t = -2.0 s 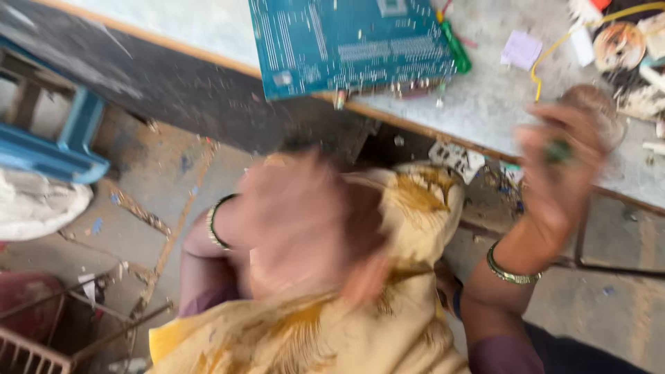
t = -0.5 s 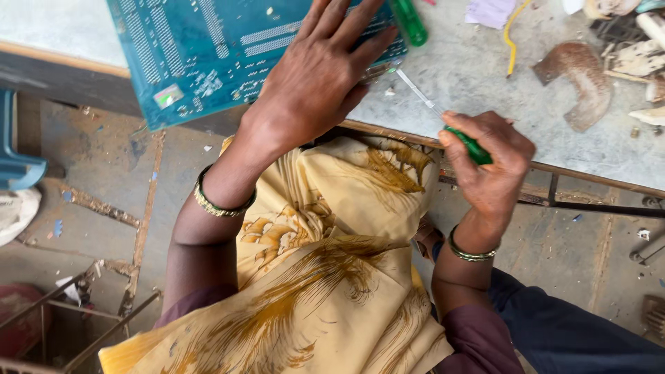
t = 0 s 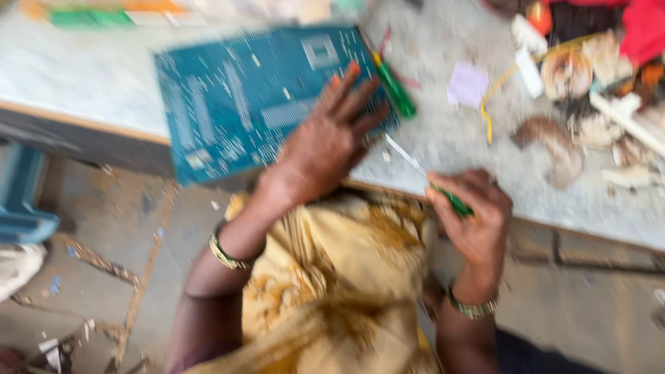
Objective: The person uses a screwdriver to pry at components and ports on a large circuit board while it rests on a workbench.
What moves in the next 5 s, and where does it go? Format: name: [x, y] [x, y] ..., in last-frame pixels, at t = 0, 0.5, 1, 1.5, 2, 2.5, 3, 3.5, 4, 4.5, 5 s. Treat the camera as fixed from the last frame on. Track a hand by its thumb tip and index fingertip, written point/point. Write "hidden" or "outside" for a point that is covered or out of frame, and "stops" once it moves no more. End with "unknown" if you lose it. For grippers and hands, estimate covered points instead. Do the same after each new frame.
large teal circuit board: [272, 102] [268, 101] [272, 105] [276, 115] [276, 103] [280, 105] [282, 104] [288, 112] [263, 107] stops
small green-handled screwdriver: [434, 184] [431, 177] [431, 181] [431, 182] [430, 176] [430, 177] [431, 175] [434, 183] [427, 177] [460, 179] [502, 153]
left hand: [365, 152]/[385, 111] [369, 143]/[389, 103] [368, 147]/[389, 108] [373, 153]/[392, 113] [371, 144]/[386, 98] [368, 148]/[385, 102] [372, 148]/[391, 102] [374, 154]/[392, 108] [396, 179]/[423, 108] [357, 265]/[368, 204] [375, 277]/[385, 240]
right hand: [433, 189]/[437, 175] [427, 189]/[432, 173] [430, 191]/[433, 176] [427, 192]/[431, 177] [426, 180]/[427, 167] [429, 183]/[429, 170] [431, 181]/[431, 168] [435, 190]/[435, 176] [431, 193]/[431, 179] [443, 181]/[451, 164] [494, 167]/[495, 147]

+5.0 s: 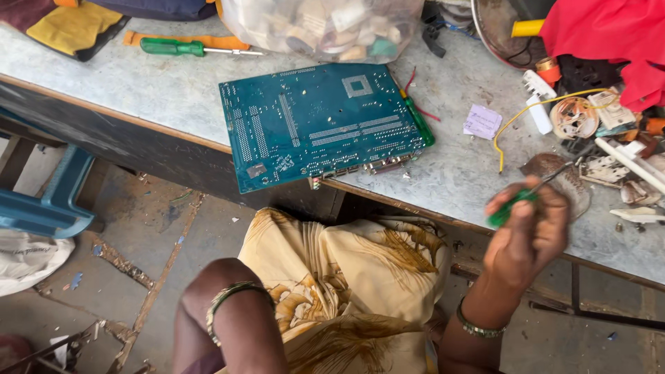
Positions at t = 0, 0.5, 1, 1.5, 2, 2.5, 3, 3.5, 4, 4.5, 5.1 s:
large teal circuit board: [320, 125] [320, 125] [320, 125] [320, 125] [320, 125] [320, 125] [328, 141] [324, 140] [328, 139] stops
small green-handled screwdriver: [530, 193] [503, 178] [530, 200] [507, 174] [501, 180] [480, 200] [461, 219] [461, 215] [458, 217] [455, 216] [451, 217]
left hand: [406, 291]/[419, 255] [410, 269]/[422, 241] [393, 255]/[402, 232] [414, 275]/[423, 257] [455, 290]/[468, 278] [406, 243]/[423, 216] [409, 198]/[416, 148] [404, 184]/[422, 147] [399, 183]/[421, 149] stops
right hand: [522, 205]/[524, 188] [502, 183]/[504, 174] [526, 202]/[526, 196] [506, 182]/[505, 177] [499, 184]/[499, 177] [481, 203]/[486, 189] [458, 226]/[461, 210] [458, 222]/[462, 206] [453, 223]/[458, 207] [450, 222]/[455, 207] [449, 222]/[455, 216]

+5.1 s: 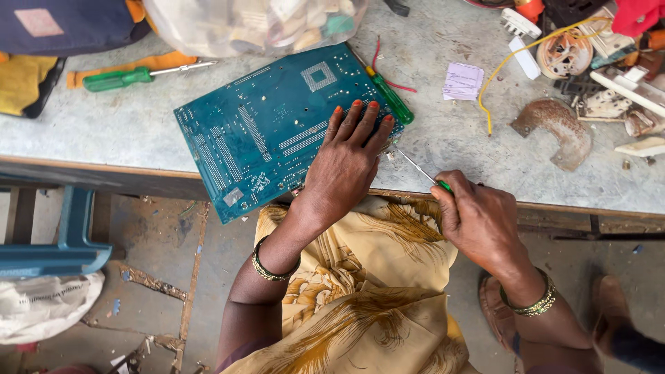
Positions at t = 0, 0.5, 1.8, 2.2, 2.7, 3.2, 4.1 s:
large teal circuit board: [285, 129] [285, 133] [284, 136] [299, 140] [299, 145] stops
small green-handled screwdriver: [436, 182] [441, 183] [434, 173] [460, 164] [460, 161] [457, 167] [467, 157]
left hand: [374, 154]/[388, 118] [377, 158]/[390, 120] [375, 157]/[388, 118] [387, 141]/[404, 95] [361, 162]/[381, 111] [355, 163]/[391, 109] [356, 164]/[396, 113]
right hand: [435, 187]/[441, 179] [433, 190]/[441, 175] [449, 200]/[439, 173] [462, 171]/[464, 148] [459, 169]/[466, 163] [458, 168]/[445, 157] [461, 167]/[473, 156]

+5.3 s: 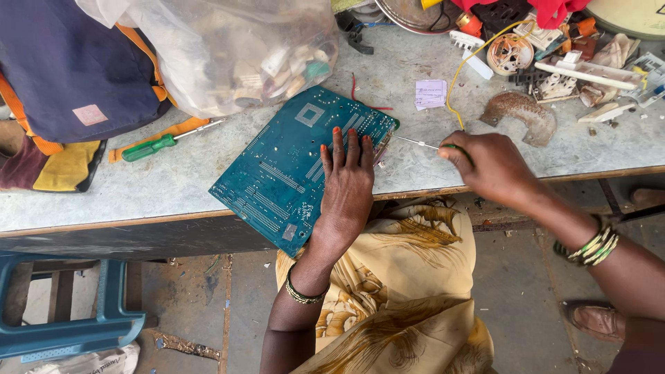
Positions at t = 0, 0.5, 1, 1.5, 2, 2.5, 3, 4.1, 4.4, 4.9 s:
small green-handled screwdriver: [441, 149] [443, 151] [425, 135] [408, 131] [407, 127] [433, 132] [442, 157] [439, 158] stops
right hand: [440, 158]/[443, 155] [441, 157]/[452, 151] [413, 144]/[420, 144] [391, 140]/[399, 141] [396, 135]/[398, 141] [435, 147]/[433, 130] [445, 170]/[437, 150] [444, 169]/[432, 151] [441, 166]/[437, 149] [433, 161]/[441, 153]

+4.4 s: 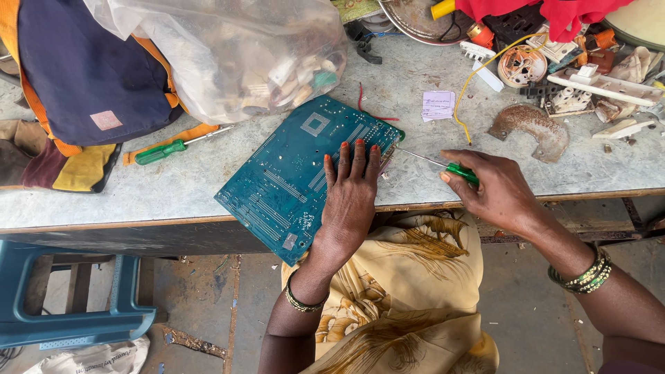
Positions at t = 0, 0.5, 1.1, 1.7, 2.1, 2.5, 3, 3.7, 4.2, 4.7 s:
right hand: [447, 176]/[443, 158] [439, 171]/[447, 162] [440, 166]/[455, 162] [445, 165]/[448, 153] [439, 165]/[456, 164] [435, 169]/[453, 164] [440, 167]/[454, 160] [437, 168]/[456, 160] [440, 171]/[444, 162] [440, 171]/[444, 157]

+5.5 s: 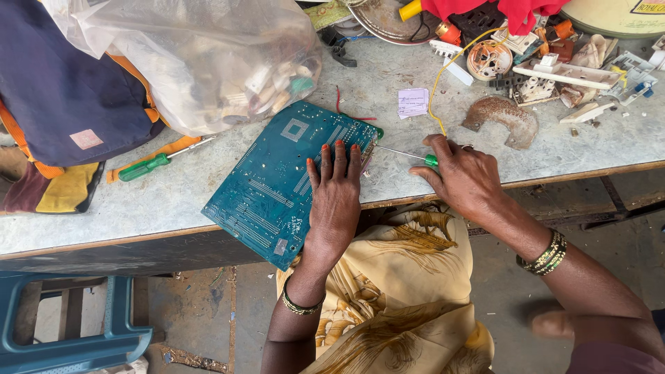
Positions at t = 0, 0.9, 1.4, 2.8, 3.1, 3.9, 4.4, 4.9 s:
large teal circuit board: [290, 182] [291, 181] [294, 182] [296, 181] [294, 180] [298, 178] [299, 181] [306, 178]
small green-handled screwdriver: [426, 159] [410, 148] [393, 135] [427, 116] [450, 96] [451, 118] [423, 160] [413, 185]
left hand: [343, 185]/[351, 146] [341, 187]/[352, 146] [348, 184]/[356, 145] [346, 187]/[358, 147] [345, 188]/[356, 146] [348, 242]/[339, 207] [336, 214]/[321, 150] [348, 173]/[361, 144]
right hand: [420, 165]/[434, 150] [400, 146]/[399, 141] [378, 145]/[382, 143] [413, 126]/[422, 121] [438, 110]/[442, 104] [444, 131]/[448, 120] [435, 172]/[418, 153] [416, 197]/[407, 180]

